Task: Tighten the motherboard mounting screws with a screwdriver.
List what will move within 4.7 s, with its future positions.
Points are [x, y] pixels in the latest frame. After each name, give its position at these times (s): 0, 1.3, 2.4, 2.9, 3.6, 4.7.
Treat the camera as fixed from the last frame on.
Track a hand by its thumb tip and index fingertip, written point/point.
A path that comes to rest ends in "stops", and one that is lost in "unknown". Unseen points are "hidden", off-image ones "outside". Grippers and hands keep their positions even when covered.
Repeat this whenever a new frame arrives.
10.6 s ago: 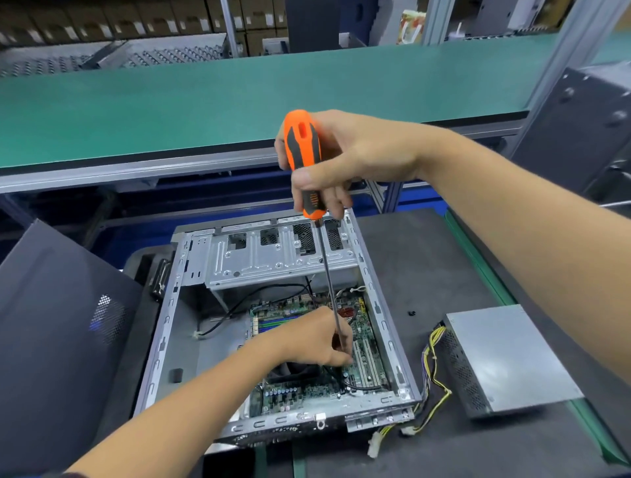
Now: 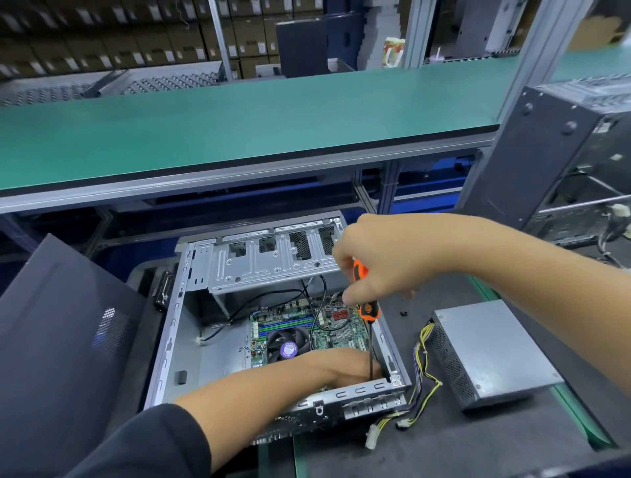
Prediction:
orange and black screwdriver: [369, 312] [264, 198] [261, 204] [316, 181] [384, 259] hidden
left hand: [366, 378]/[365, 374] [238, 333]/[248, 332] [248, 347]/[261, 338] [306, 310]/[314, 312] [377, 253]/[375, 254] [367, 226]/[364, 237]
right hand: [345, 297]/[366, 285] [246, 164]/[264, 177] [242, 170]/[261, 181] [298, 143]/[313, 154] [366, 218]/[373, 229] [347, 207]/[351, 216]

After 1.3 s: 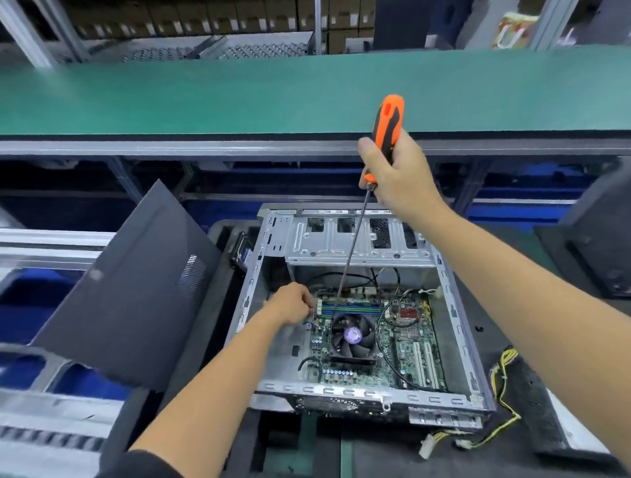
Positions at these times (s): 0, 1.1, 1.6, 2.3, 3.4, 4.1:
orange and black screwdriver: [372, 177] [369, 183] [441, 168] [473, 266] hidden hidden
left hand: [303, 306]/[313, 308] [311, 322]/[326, 317] [379, 302]/[387, 305] [469, 258]/[466, 259] [468, 227]/[462, 238] [345, 289]/[327, 295]
right hand: [362, 138]/[377, 155] [358, 144]/[375, 159] [432, 121]/[447, 136] [461, 218]/[467, 232] [444, 201]/[448, 212] [347, 285]/[352, 289]

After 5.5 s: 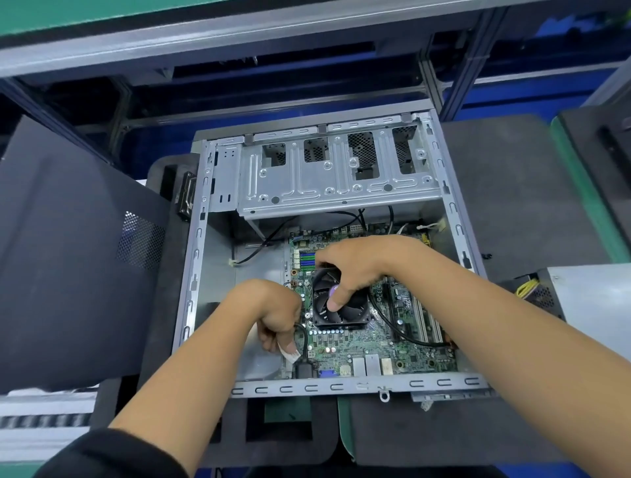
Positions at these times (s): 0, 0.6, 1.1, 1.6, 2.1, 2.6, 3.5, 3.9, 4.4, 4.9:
left hand: [290, 348]/[277, 343] [317, 288]/[304, 278] [355, 295]/[346, 273] [324, 236]/[313, 246] [285, 236]/[280, 242] [359, 244]/[355, 238] [403, 251]/[401, 225] [400, 240]/[403, 221] [463, 333]/[437, 319] [461, 340]/[431, 334]
right hand: [327, 306]/[314, 262] [337, 278]/[328, 259] [385, 235]/[370, 242] [390, 233]/[384, 239] [382, 235]/[373, 243] [386, 205]/[383, 214] [419, 170]/[409, 176] [419, 170]/[408, 176] stops

